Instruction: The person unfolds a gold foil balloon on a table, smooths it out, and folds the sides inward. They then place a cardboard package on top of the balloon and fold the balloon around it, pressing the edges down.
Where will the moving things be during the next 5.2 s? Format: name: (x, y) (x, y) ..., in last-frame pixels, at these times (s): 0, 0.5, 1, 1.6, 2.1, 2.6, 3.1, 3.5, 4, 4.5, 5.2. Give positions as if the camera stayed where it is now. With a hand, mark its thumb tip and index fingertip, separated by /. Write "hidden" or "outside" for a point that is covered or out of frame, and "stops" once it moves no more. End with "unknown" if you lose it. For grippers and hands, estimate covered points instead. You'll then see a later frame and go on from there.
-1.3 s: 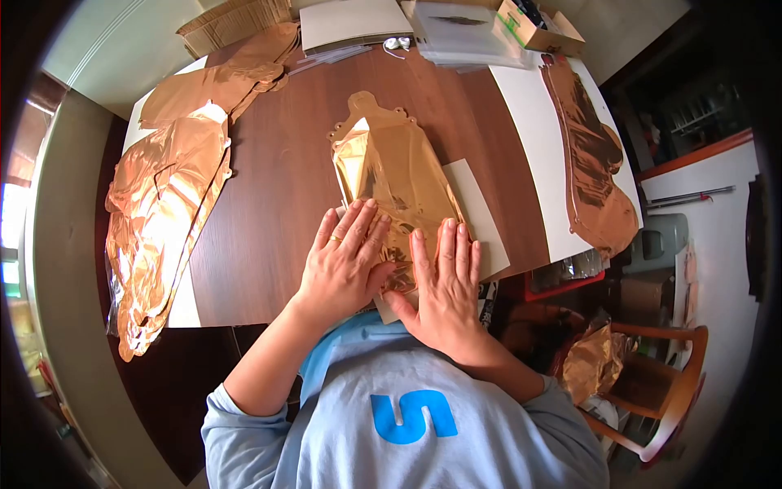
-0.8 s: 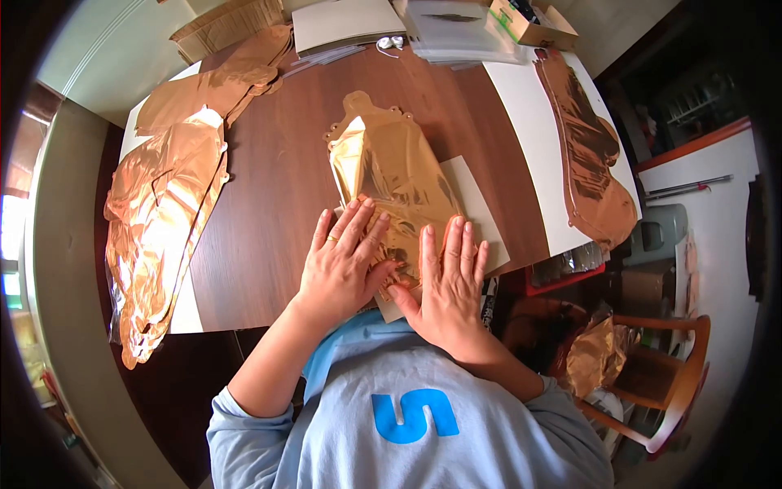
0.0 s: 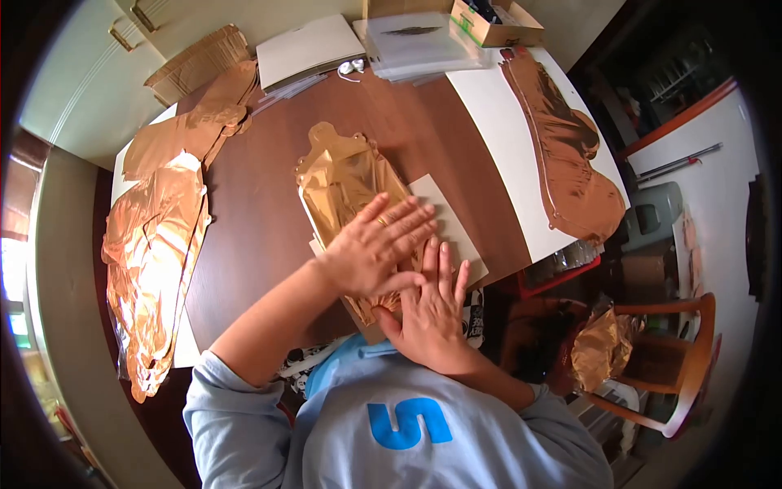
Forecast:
gold foil balloon: (357, 218) (370, 220) (357, 217) (373, 220) (370, 228) (372, 243) (363, 245) (356, 245) (346, 239) stops
left hand: (423, 278)/(431, 220) (355, 215)/(345, 160) (326, 258)/(317, 207) (359, 327)/(360, 286) (366, 335)/(374, 304) (357, 352)/(359, 314) (365, 353)/(345, 309) (361, 349)/(331, 302) (337, 342)/(308, 305) (333, 321)/(326, 289) (335, 323)/(329, 295)
right hand: (379, 311)/(407, 251) (376, 315)/(407, 249) (371, 317)/(404, 249) (392, 316)/(420, 252) (425, 314)/(440, 278) (466, 299)/(469, 292) (443, 297)/(449, 296) (439, 302)/(440, 298) (434, 272)/(432, 279) stops

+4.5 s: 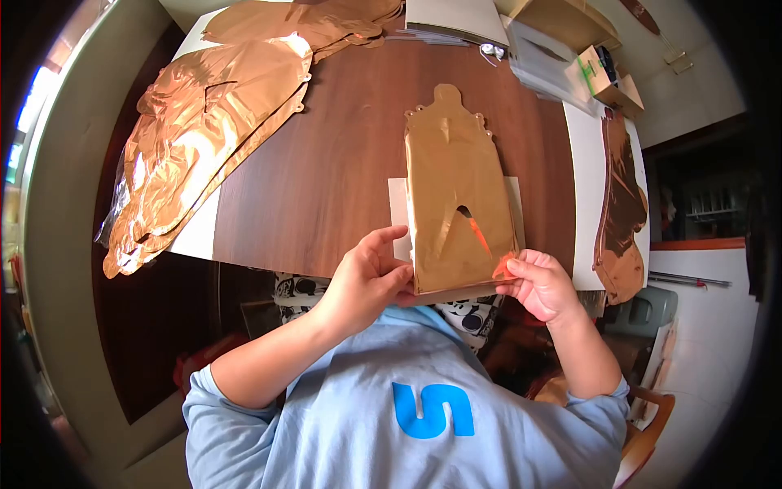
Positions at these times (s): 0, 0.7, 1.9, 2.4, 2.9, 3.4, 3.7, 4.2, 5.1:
left hand: (408, 265)/(404, 232) (408, 268)/(404, 238) (421, 269)/(407, 218) (422, 271)/(409, 222) (420, 293)/(407, 231) (419, 266)/(421, 249) (416, 262)/(426, 240) (413, 257)/(408, 228) (427, 268)/(407, 221)

